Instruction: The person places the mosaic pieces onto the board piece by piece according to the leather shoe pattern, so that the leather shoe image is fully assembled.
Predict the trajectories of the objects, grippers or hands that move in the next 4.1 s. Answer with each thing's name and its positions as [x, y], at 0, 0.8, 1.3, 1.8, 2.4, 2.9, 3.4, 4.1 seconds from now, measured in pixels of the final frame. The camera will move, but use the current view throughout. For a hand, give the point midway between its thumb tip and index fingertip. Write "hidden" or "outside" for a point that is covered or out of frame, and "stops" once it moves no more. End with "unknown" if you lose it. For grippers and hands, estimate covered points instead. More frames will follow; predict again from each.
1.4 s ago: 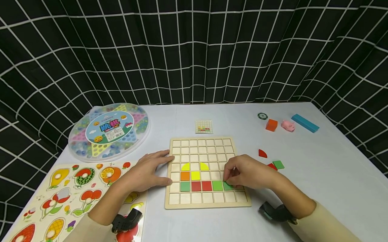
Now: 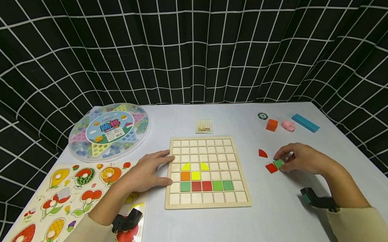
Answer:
green square mosaic tile: [278, 163] [256, 156] [215, 167] [207, 173] stops
right hand: [280, 164] [259, 155] [219, 166] [210, 171] [207, 174] [210, 170] [242, 164] [272, 169]

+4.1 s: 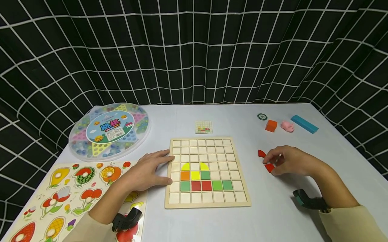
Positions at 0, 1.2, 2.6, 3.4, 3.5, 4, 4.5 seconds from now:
red square mosaic tile: [270, 167] [224, 164] [215, 175] stops
red quarter-circle mosaic tile: [262, 154] hidden hidden [261, 154] [261, 153] [254, 151] [228, 167]
right hand: [271, 169] [227, 162] [232, 160] [263, 157] [263, 157] [254, 155] [231, 168]

